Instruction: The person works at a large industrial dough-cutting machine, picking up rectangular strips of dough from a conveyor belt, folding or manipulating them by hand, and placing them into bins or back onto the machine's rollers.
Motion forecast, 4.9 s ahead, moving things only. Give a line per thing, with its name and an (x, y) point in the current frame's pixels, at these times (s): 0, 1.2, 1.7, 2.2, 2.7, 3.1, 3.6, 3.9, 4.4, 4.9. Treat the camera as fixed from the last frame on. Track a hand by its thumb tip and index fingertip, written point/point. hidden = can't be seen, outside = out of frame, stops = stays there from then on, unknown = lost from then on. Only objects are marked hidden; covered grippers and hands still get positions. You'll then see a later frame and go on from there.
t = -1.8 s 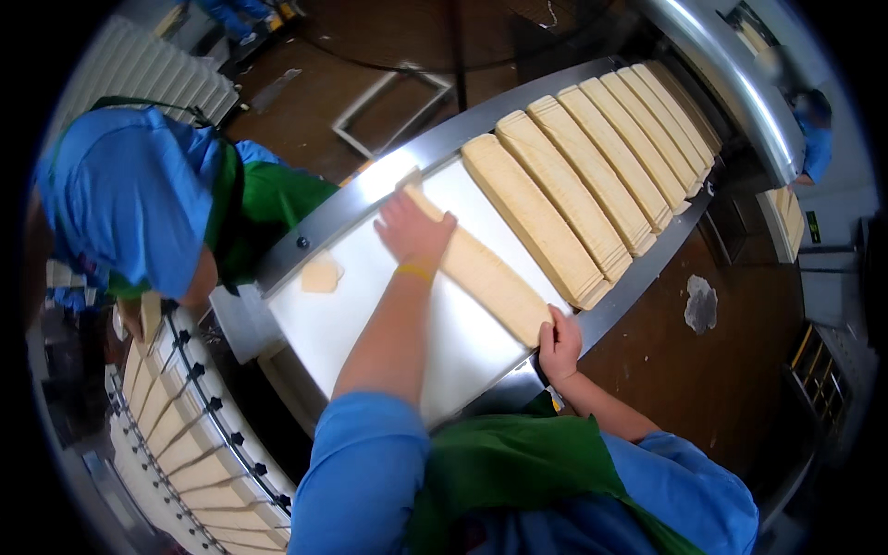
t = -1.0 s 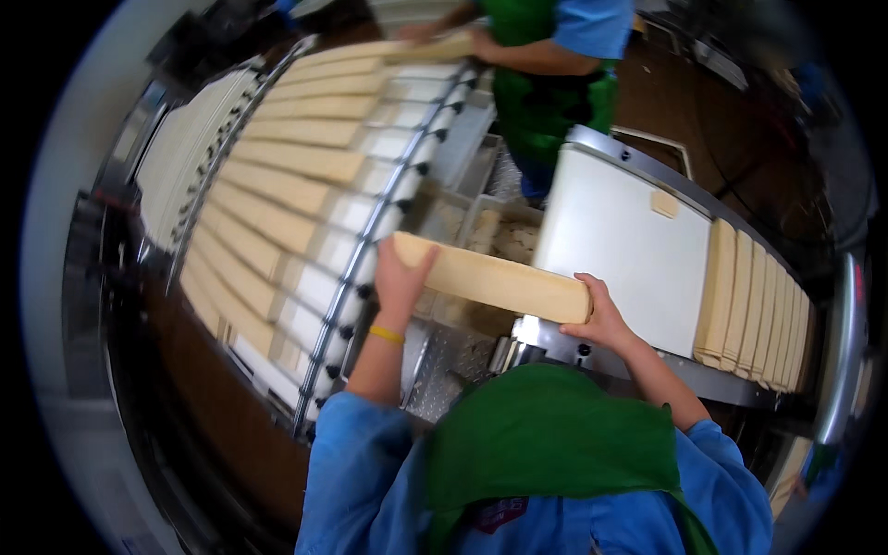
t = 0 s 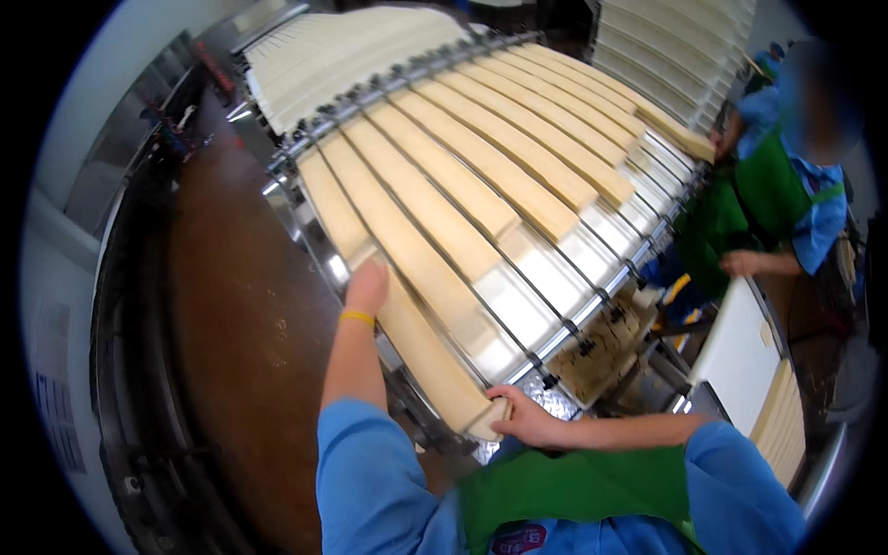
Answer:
long stacked dough strip: (422, 352) (387, 287) stops
long stacked dough strip: (771, 408) (771, 408) (771, 408) (771, 408) (771, 408) (758, 388) (751, 384) (751, 383) (729, 367) (701, 337)
small dough end scrap: (490, 419) (608, 365) hidden hidden hidden hidden hidden hidden hidden hidden
left hand: (386, 267)/(376, 271) (550, 372)/(549, 368) (706, 435)/(722, 421) (683, 406)/(684, 400) (718, 382)/(715, 379) (755, 361)/(761, 352) (750, 365)/(758, 342) (752, 369)/(756, 345) (708, 334)/(697, 308) (655, 280)/(646, 272)
right hand: (491, 427)/(487, 398) (621, 409)/(613, 407) (650, 424)/(646, 418) (710, 438)/(716, 437) (709, 432)/(718, 434) (710, 437)/(714, 438) (709, 434)/(717, 432) (711, 431)/(715, 429) (707, 418)/(719, 396) (698, 389)/(715, 361)

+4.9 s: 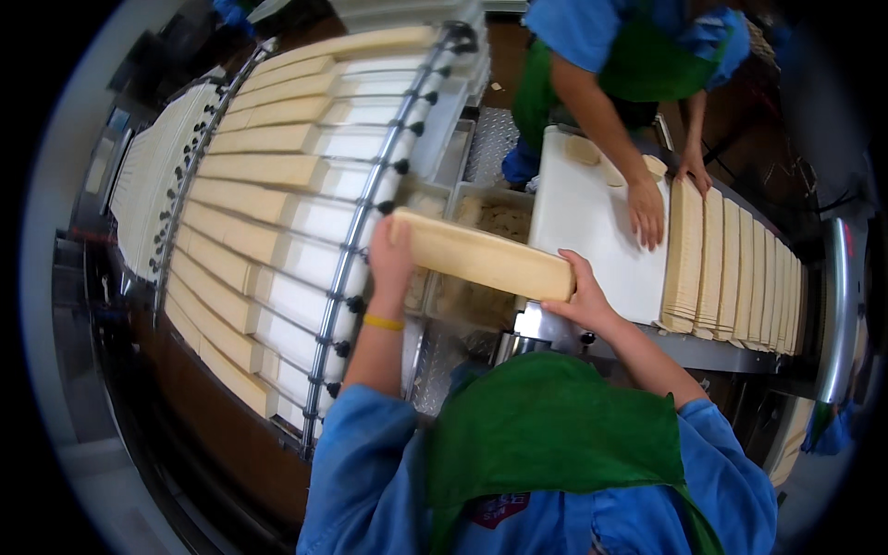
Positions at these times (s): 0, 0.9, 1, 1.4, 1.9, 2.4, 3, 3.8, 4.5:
long stacked dough strip: (481, 258) (312, 310) (313, 308) (293, 303) (258, 290) stops
long stacked dough strip: (710, 264) (710, 264) (710, 264) (710, 264) (710, 264) (710, 264) (710, 264) (710, 264) (608, 227)
small dough end scrap: hidden (381, 333) (379, 337) (356, 324) (374, 321) hidden hidden hidden hidden
short stacked dough chunk: hidden hidden hidden (257, 276) (246, 288) (363, 297) hidden hidden hidden
left hand: (403, 225)/(397, 220) (289, 277)/(279, 275) (293, 278)/(285, 280) (256, 278)/(244, 278) (232, 295)/(244, 276) (361, 297)/(369, 281) (411, 263)/(422, 259) (622, 213)/(621, 203) (599, 179)/(579, 154)
right hand: (547, 301)/(559, 255) (377, 341)/(374, 309) (375, 341)/(372, 316) (355, 333)/(351, 315) (377, 305)/(372, 306) (443, 323)/(447, 318) (544, 329)/(543, 321) (639, 315)/(650, 311) (621, 313)/(633, 290)

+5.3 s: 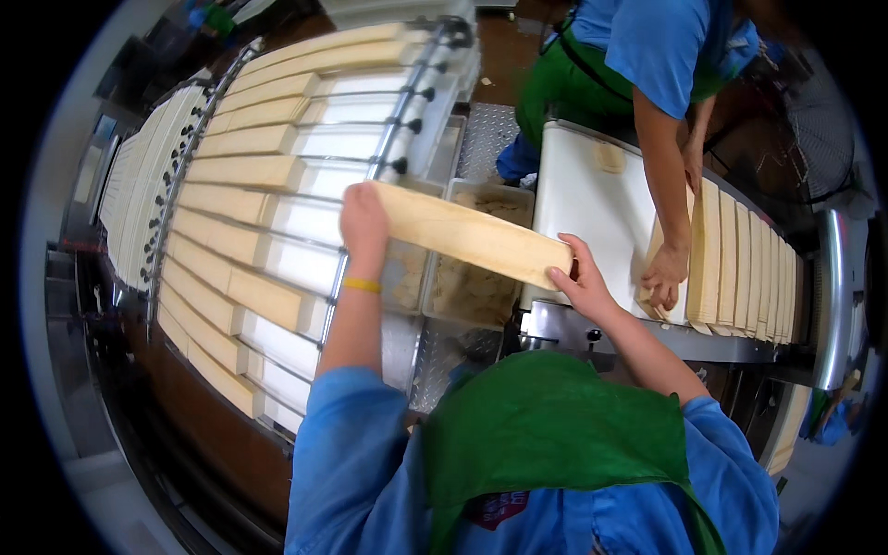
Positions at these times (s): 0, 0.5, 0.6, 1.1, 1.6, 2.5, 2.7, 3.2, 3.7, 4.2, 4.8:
long stacked dough strip: (469, 234) (335, 270) (317, 267) (275, 261) (269, 247) stops
long stacked dough strip: (709, 254) (709, 254) (709, 254) (709, 254) (709, 254) (709, 254) (709, 254) (709, 254) (709, 254) (662, 239) (574, 256)
short stacked dough chunk: hidden hidden hidden (346, 291) (258, 329) hidden hidden hidden hidden hidden hidden
small dough end scrap: hidden (400, 291) (378, 285) (372, 310) (388, 304) (415, 293) hidden hidden hidden hidden hidden
left hand: (376, 187)/(369, 190) (288, 253)/(289, 256) (299, 256)/(298, 260) (323, 295)/(320, 285) (250, 337)/(247, 332) (330, 308)/(332, 304) (389, 288)/(391, 282) (523, 275)/(524, 270) (632, 206)/(633, 197) (649, 193)/(642, 161) (524, 222)/(487, 212)
right hand: (550, 278)/(561, 238) (409, 290)/(405, 275) (391, 284)/(388, 275) (376, 311)/(373, 295) (277, 343)/(278, 338) (497, 336)/(491, 329) (535, 342)/(529, 335) (660, 320)/(672, 315) (637, 315)/(651, 308) (634, 319)/(647, 304) (616, 304)/(632, 263)

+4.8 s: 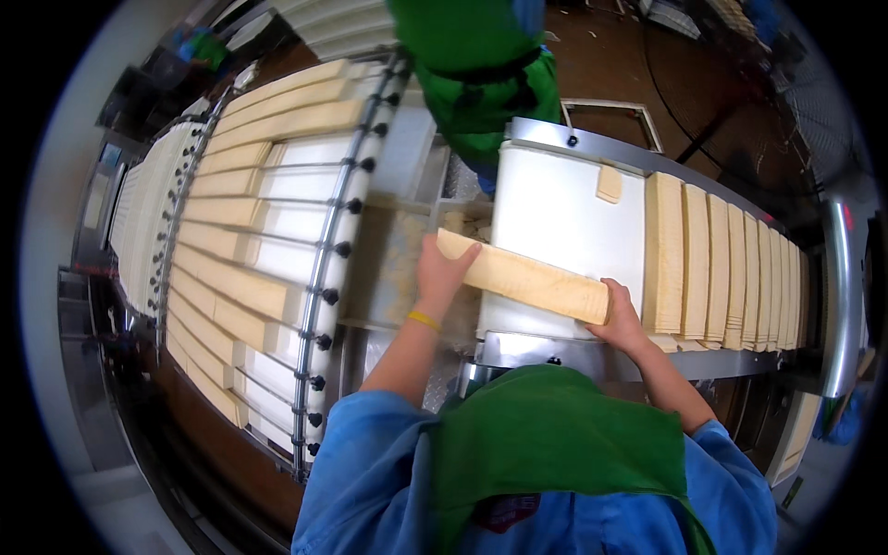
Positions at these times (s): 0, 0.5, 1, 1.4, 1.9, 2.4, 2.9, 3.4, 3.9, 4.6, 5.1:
long stacked dough strip: (524, 279) (347, 268) (312, 254) (263, 256) (253, 250) stops
long stacked dough strip: (665, 255) (665, 255) (665, 255) (665, 255) (665, 255) (665, 255) (665, 255) (645, 259) (590, 260) (368, 343) (294, 384)
small dough end scrap: hidden (433, 273) (365, 264) (344, 264) (440, 310) hidden hidden hidden hidden hidden hidden
small dough end scrap: hidden hidden hidden hidden hidden hidden hidden hidden hidden (483, 345) (353, 407)
left hand: (477, 246)/(443, 237) (279, 243)/(284, 249) (273, 238)/(270, 242) (322, 262)/(314, 247) (334, 266)/(335, 254) (322, 263)/(327, 244) (436, 235)/(437, 225) (632, 201)/(632, 175) (546, 203)/(514, 178) (289, 298)/(277, 299) (255, 345)/(255, 345)
right hand: (586, 323)/(603, 278) (428, 277)/(432, 243) (363, 266)/(357, 237) (350, 263)/(342, 248) (442, 319)/(446, 308) (487, 352)/(486, 345) (629, 337)/(643, 325) (603, 346)/(622, 326) (595, 333)/(612, 297) (470, 357)/(475, 317) (347, 416)/(342, 383)

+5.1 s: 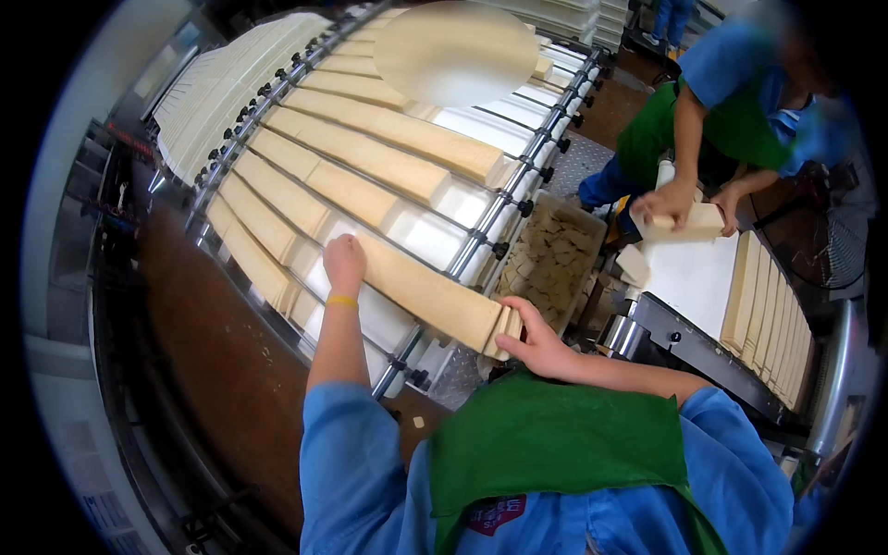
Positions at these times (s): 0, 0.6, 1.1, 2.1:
long stacked dough strip: (426, 293) (368, 258) (337, 234) (337, 234)
small dough end scrap: (506, 332) (457, 300) (469, 296) hidden
short stacked dough chunk: hidden (431, 287) (426, 266) hidden
left hand: (355, 241)/(352, 242) (437, 301)/(420, 279) (437, 276)/(415, 248) (397, 198)/(396, 181)
right hand: (498, 340)/(499, 304) (450, 307)/(453, 273) (474, 300)/(479, 269) (684, 346)/(693, 342)

